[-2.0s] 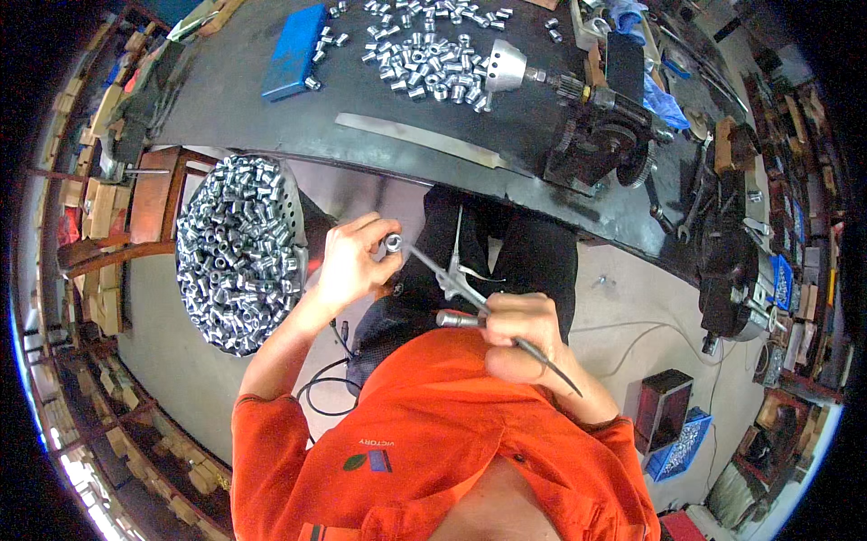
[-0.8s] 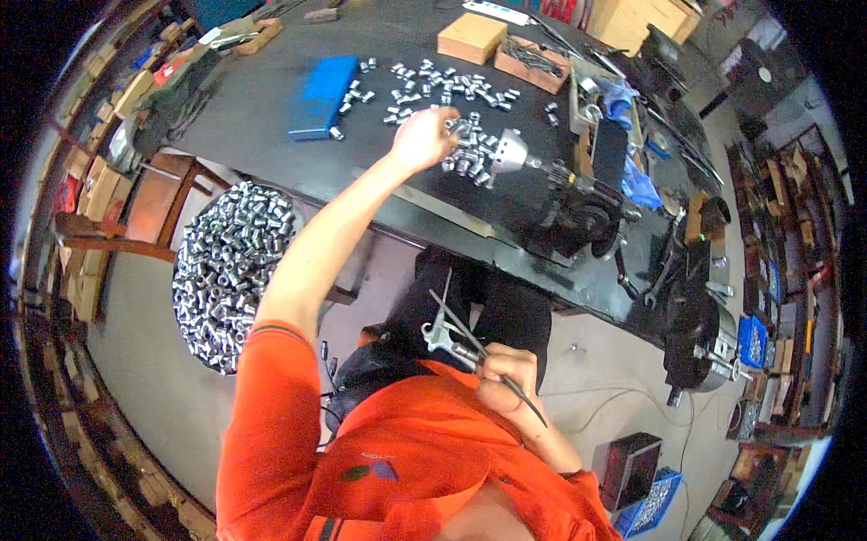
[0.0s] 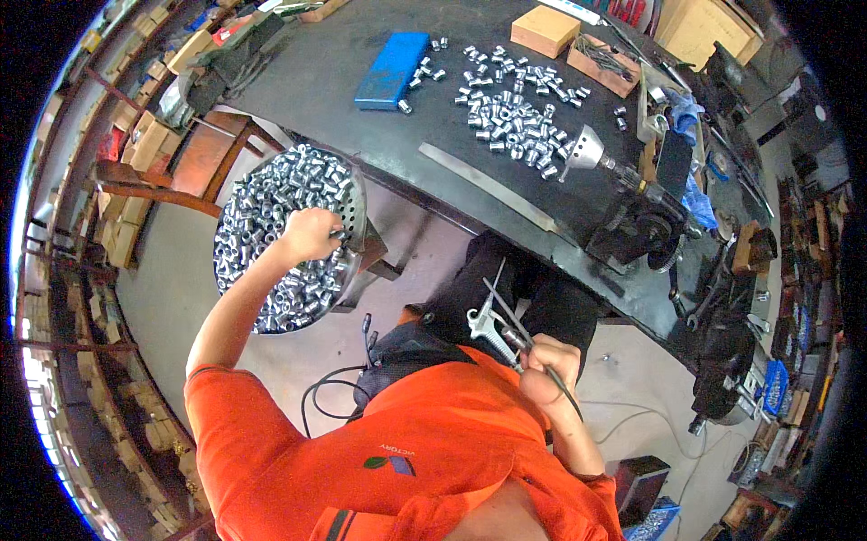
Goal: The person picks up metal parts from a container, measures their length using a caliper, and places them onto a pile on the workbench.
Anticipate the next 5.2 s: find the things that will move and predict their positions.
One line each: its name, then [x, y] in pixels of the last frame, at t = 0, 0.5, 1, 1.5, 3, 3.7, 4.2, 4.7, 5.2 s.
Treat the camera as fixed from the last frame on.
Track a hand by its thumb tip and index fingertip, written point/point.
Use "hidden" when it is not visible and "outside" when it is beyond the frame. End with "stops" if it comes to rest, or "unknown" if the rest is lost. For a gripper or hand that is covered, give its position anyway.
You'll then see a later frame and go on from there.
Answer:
thin metal file and cylindrical plug gauge: [531, 345] [522, 343] [516, 338] [504, 329] [533, 344] [505, 360] [495, 352] [502, 348] [500, 319]
small silver metal fitting: hidden [339, 233] [398, 249] [456, 302] hidden [438, 271] [453, 284] [436, 266] [456, 258]
left hand: [333, 240]/[332, 229] [336, 240]/[339, 233] [394, 263]/[404, 246] [456, 324]/[470, 304] [605, 462]/[599, 442] [437, 283]/[443, 272] [444, 285]/[453, 271] [432, 272]/[443, 257] [451, 267]/[461, 249]
right hand: [528, 361]/[547, 368] [517, 361]/[539, 368] [507, 369]/[527, 366] [489, 355]/[502, 349] [527, 358]/[543, 365] [489, 403]/[520, 393] [484, 381]/[505, 375] [488, 381]/[516, 373] [482, 339]/[503, 333]

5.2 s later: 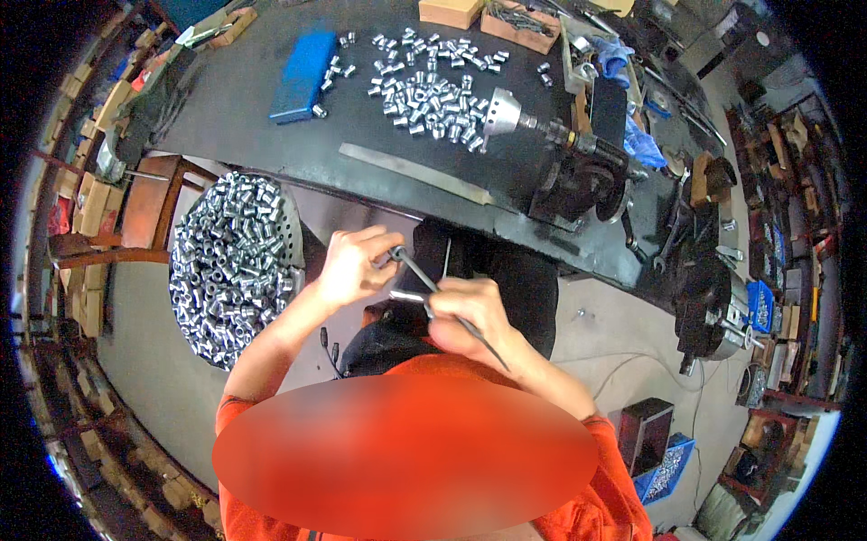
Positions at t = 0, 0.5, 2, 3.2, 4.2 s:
thin metal file and cylindrical plug gauge: [450, 306] [488, 311] [470, 316] [474, 334] [504, 302]
small silver metal fitting: [396, 253] [434, 83] hidden hidden hidden
small silver metal fitting: hidden hidden [375, 268] [384, 261] [420, 77]
left hand: [392, 263]/[399, 243] [439, 100]/[436, 85] [373, 282]/[375, 258] [383, 266]/[388, 249] [427, 92]/[422, 75]
right hand: [436, 330]/[456, 320] [482, 335]/[501, 335] [464, 344]/[486, 337] [469, 367]/[496, 355] [500, 323]/[517, 328]

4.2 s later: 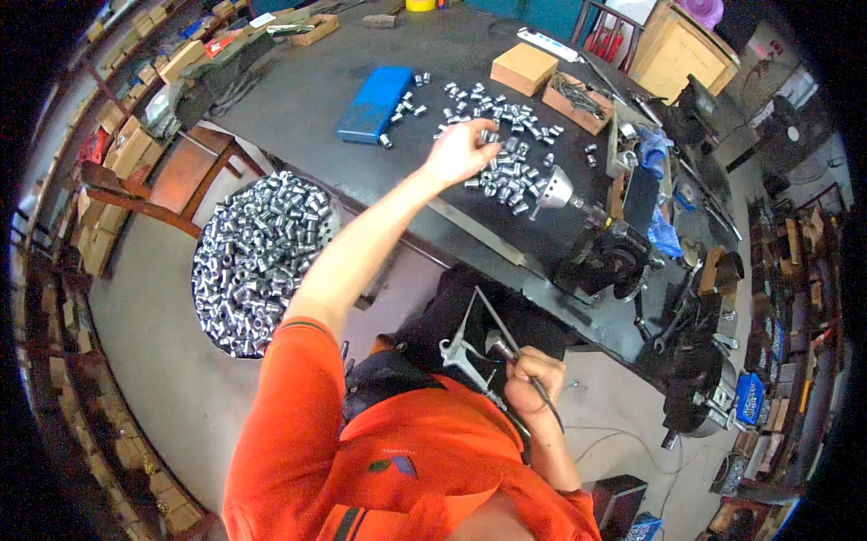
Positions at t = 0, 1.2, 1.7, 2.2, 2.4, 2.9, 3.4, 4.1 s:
thin metal file and cylindrical plug gauge: [520, 356] [492, 360] [483, 349] [501, 352] [497, 369] [493, 370] [488, 350] [520, 361]
small silver metal fitting: hidden [426, 306] [435, 324] [433, 303] [424, 294] [424, 297] [454, 309] [481, 143]
left hand: [492, 152]/[490, 135] [419, 315]/[435, 294] [438, 336]/[446, 324] [435, 319]/[442, 306] [423, 299]/[431, 286] [420, 302]/[430, 288] [447, 319]/[459, 300] [479, 156]/[480, 139]
right hand: [512, 374]/[527, 381] [480, 382]/[499, 378] [468, 374]/[482, 368] [485, 378]/[504, 375] [483, 401]/[510, 394] [482, 394]/[504, 390] [470, 364]/[488, 362] [512, 376]/[524, 384]

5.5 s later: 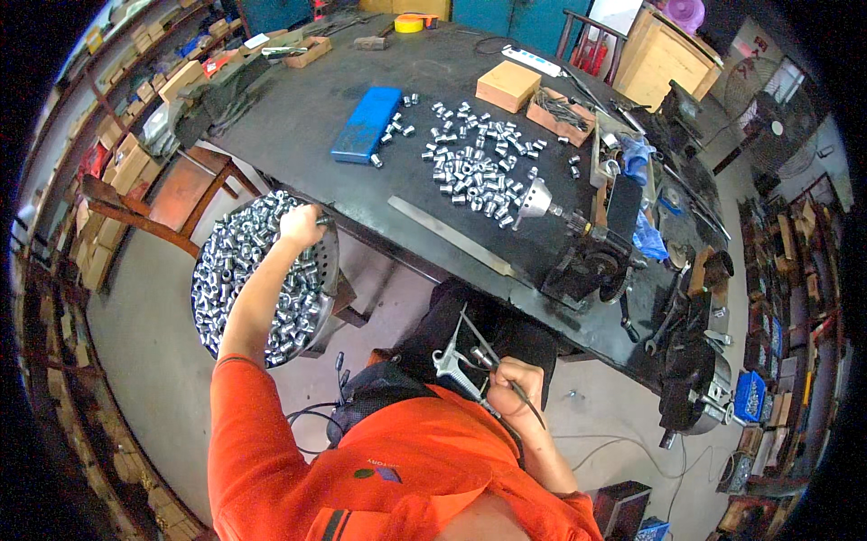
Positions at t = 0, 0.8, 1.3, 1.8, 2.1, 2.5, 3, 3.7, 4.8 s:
thin metal file and cylindrical plug gauge: [501, 368] [482, 370] [467, 369] [487, 385] [475, 385] [472, 371] [496, 370] [488, 372] [484, 371]
small silver metal fitting: [321, 220] [418, 345] [426, 349] [410, 321] [414, 323] [434, 305] [461, 154] hidden hidden
left hand: [321, 227]/[318, 217] [409, 328]/[426, 341] [428, 355]/[435, 351] [407, 328]/[415, 313] [411, 330]/[419, 314] [429, 311]/[438, 295] [463, 165]/[461, 151] [313, 246]/[299, 242] [412, 318]/[429, 327]
right hand: [494, 387]/[508, 387] [464, 394]/[485, 390] [455, 393]/[466, 386] [477, 415]/[500, 407] [466, 414]/[488, 406] [459, 394]/[477, 391] [489, 389]/[503, 394] [480, 391]/[495, 395] [468, 396]/[488, 391]

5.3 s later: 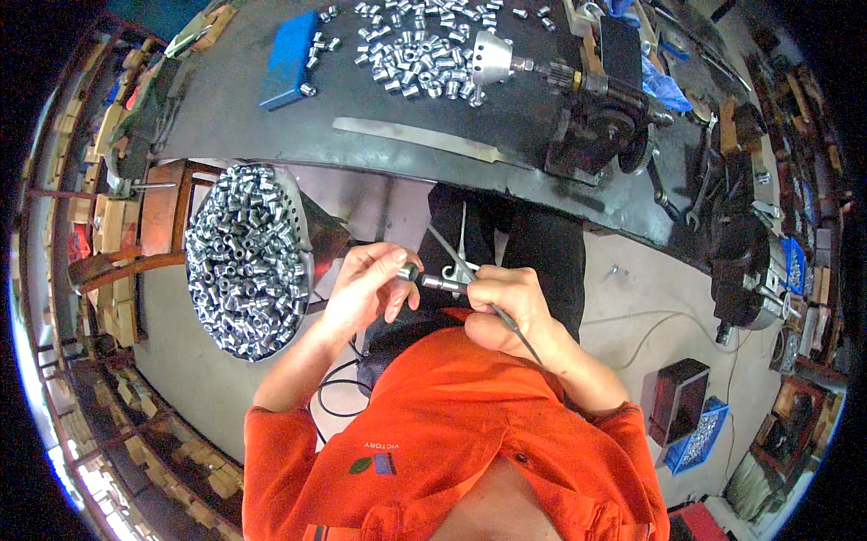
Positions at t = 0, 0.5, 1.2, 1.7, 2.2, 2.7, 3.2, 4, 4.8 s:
thin metal file and cylindrical plug gauge: [481, 289] [483, 286] [498, 316] [488, 315] [505, 283] [531, 283] [521, 286] [495, 295] [482, 290]
small silver metal fitting: [408, 272] [427, 280] [399, 250] [401, 248] [431, 191] [371, 59] hidden hidden hidden
small silver metal fitting: hidden hidden hidden hidden hidden hidden hidden [355, 233] [425, 279]
left hand: [400, 253]/[417, 269] [419, 275]/[430, 268] [402, 257]/[405, 239] [403, 258]/[404, 240] [431, 197]/[434, 178] [369, 77]/[367, 61] [278, 200]/[281, 189] [353, 249]/[351, 225] [428, 292]/[436, 271]
right hand: [470, 325]/[489, 311] [471, 321]/[482, 310] [492, 357]/[520, 341] [482, 354]/[508, 337] [494, 316]/[518, 316] [526, 306]/[544, 311] [512, 308]/[532, 310] [489, 328]/[510, 321] [472, 317]/[484, 308]

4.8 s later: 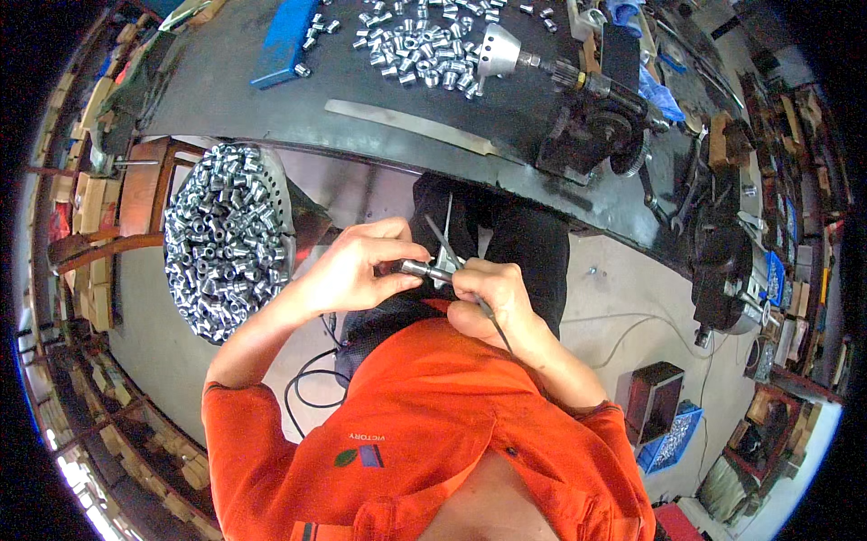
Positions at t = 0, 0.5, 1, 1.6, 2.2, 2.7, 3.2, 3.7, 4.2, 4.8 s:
thin metal file and cylindrical plug gauge: [469, 281] [472, 276] [497, 291] [468, 283] [508, 270] [496, 271] [503, 276] [477, 280] [469, 277] [488, 277]
small silver metal fitting: [412, 268] [420, 261] [384, 228] [422, 235] [416, 40] hidden hidden hidden hidden hidden
small silver metal fitting: hidden hidden hidden hidden hidden hidden [268, 162] [397, 252] [416, 264] [404, 238]
left hand: [414, 281]/[423, 260] [422, 266]/[434, 257] [391, 236]/[394, 220] [415, 242]/[422, 221] [423, 55]/[417, 40] [256, 158]/[248, 168] [270, 166]/[260, 168] [381, 233]/[405, 237] [414, 255]/[417, 256] [412, 250]/[415, 232]
right hand: [457, 308]/[470, 300] [461, 305]/[476, 299] [483, 330]/[510, 319] [452, 301]/[474, 295] [506, 285]/[528, 298] [490, 294]/[509, 296] [497, 293]/[515, 299] [464, 315]/[488, 304] [457, 308]/[474, 298] [473, 307]/[495, 299]

